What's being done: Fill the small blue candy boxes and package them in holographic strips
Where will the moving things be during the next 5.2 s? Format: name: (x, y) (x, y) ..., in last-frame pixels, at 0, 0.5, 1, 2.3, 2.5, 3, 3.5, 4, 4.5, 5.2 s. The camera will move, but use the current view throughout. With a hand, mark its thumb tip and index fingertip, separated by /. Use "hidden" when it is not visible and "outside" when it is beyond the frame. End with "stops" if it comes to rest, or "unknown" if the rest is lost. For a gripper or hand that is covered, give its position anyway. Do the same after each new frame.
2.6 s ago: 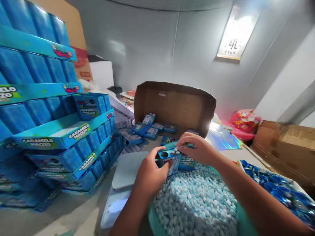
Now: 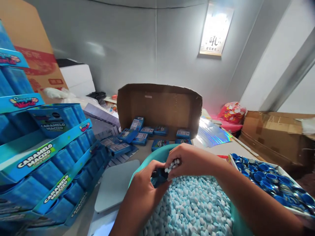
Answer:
small blue candy box: (159, 177) (156, 173) (155, 173) (158, 172) (156, 170) (163, 170) (161, 172) (161, 170) (106, 158) (111, 180)
handful of blue and white candies: (172, 165) (167, 162) (165, 161) hidden hidden hidden hidden hidden hidden hidden
left hand: (170, 176)/(167, 169) (166, 173)/(165, 166) (164, 174)/(164, 164) (164, 172)/(158, 162) (164, 172)/(157, 159) (161, 176)/(159, 159) (164, 174)/(162, 161) (164, 172)/(160, 161) (108, 158)/(96, 149) (92, 169)/(97, 163)
right hand: (171, 175)/(167, 171) (168, 174)/(165, 169) (162, 171)/(159, 167) (160, 160)/(146, 158) (157, 160)/(144, 151) (179, 162)/(171, 160) (163, 166)/(159, 163) (161, 167)/(156, 161) (149, 167)/(147, 172) (162, 195)/(162, 199)

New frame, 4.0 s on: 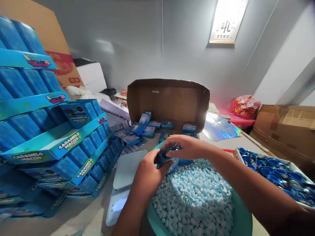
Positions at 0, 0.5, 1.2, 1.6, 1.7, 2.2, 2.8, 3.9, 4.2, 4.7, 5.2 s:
small blue candy box: (167, 158) (121, 144) (125, 163) (125, 163) (125, 163) (127, 164) (131, 156) (135, 155) (129, 161) stops
left hand: (170, 160)/(166, 151) (123, 145)/(112, 138) (110, 153)/(113, 149) (108, 153)/(108, 149) (107, 153)/(107, 149) (121, 154)/(114, 148) (132, 161)/(130, 152) (135, 162)/(132, 153) (134, 166)/(120, 152) (115, 153)/(106, 147) (124, 156)/(111, 149)
right hand: (167, 155)/(163, 150) (157, 155)/(155, 159) (168, 180)/(167, 183) (173, 184)/(170, 181) (174, 185)/(173, 182) (175, 179)/(173, 181) (160, 161)/(159, 162) (158, 164)/(163, 167) (171, 185)/(167, 175) (175, 179)/(174, 180) (172, 181)/(172, 179)

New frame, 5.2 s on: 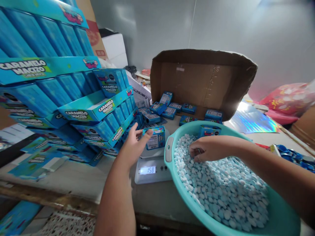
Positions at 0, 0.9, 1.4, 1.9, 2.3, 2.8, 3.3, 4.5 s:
small blue candy box: (155, 138) (171, 131) (160, 131) (154, 138) stops
left hand: (151, 130)/(137, 123) (165, 143)/(176, 136) (160, 137)/(157, 128) (145, 129)/(129, 114) (134, 126)/(128, 119) (138, 126)/(136, 122) (133, 126)/(132, 121) (135, 127)/(135, 121)
right hand: (197, 162)/(195, 160) (196, 159)/(193, 160) (196, 159)/(191, 158) (202, 171)/(199, 166) (199, 161)/(196, 161) (208, 176)/(202, 168) (202, 159)/(200, 161) (184, 153)/(184, 155)

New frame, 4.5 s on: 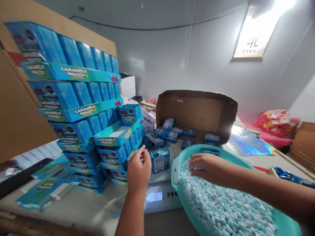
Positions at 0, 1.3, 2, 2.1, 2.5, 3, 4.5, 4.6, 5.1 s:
left hand: (148, 150)/(147, 146) (141, 151)/(139, 146) (139, 150)/(141, 145) (141, 150)/(141, 145) (147, 150)/(150, 148) (143, 148)/(149, 148) (151, 149)/(153, 149) stops
right hand: (191, 174)/(191, 177) (157, 154)/(156, 154) (155, 156)/(155, 155) (154, 156)/(154, 156) (168, 158)/(176, 158) (200, 194)/(205, 195) (199, 187)/(197, 189) stops

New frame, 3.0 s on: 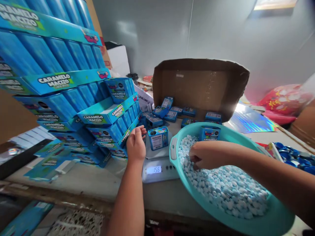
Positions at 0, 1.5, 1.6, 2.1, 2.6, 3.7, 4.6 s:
small blue candy box: (158, 138) (158, 138) (158, 138) (158, 138) (158, 138) (163, 128) (164, 130)
left hand: (137, 126)/(144, 127) (145, 127)/(149, 127) (144, 126)/(148, 127) (142, 126)/(147, 127) (143, 127)/(147, 128) (161, 137)/(161, 125) (164, 138)/(161, 127)
right hand: (196, 168)/(200, 168) (195, 162)/(194, 164) stops

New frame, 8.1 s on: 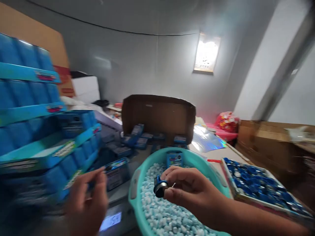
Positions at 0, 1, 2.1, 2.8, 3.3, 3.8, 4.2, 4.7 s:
round blue and silver cap: (158, 186) (125, 191) (98, 176) (104, 178) (104, 178) (100, 178) (87, 168) (82, 169)
round blue and silver cap: (161, 189) (136, 175) (137, 180) stops
left hand: (116, 175)/(116, 165) (127, 195)/(126, 200) (109, 167)/(108, 168) (114, 170)/(111, 171) (113, 170)/(110, 170) (109, 169)/(108, 170) (91, 170)/(91, 168) (85, 170)/(86, 168)
right hand: (163, 196)/(165, 193) (138, 178)/(137, 184) (137, 177)/(142, 185) (138, 181)/(143, 186) stops

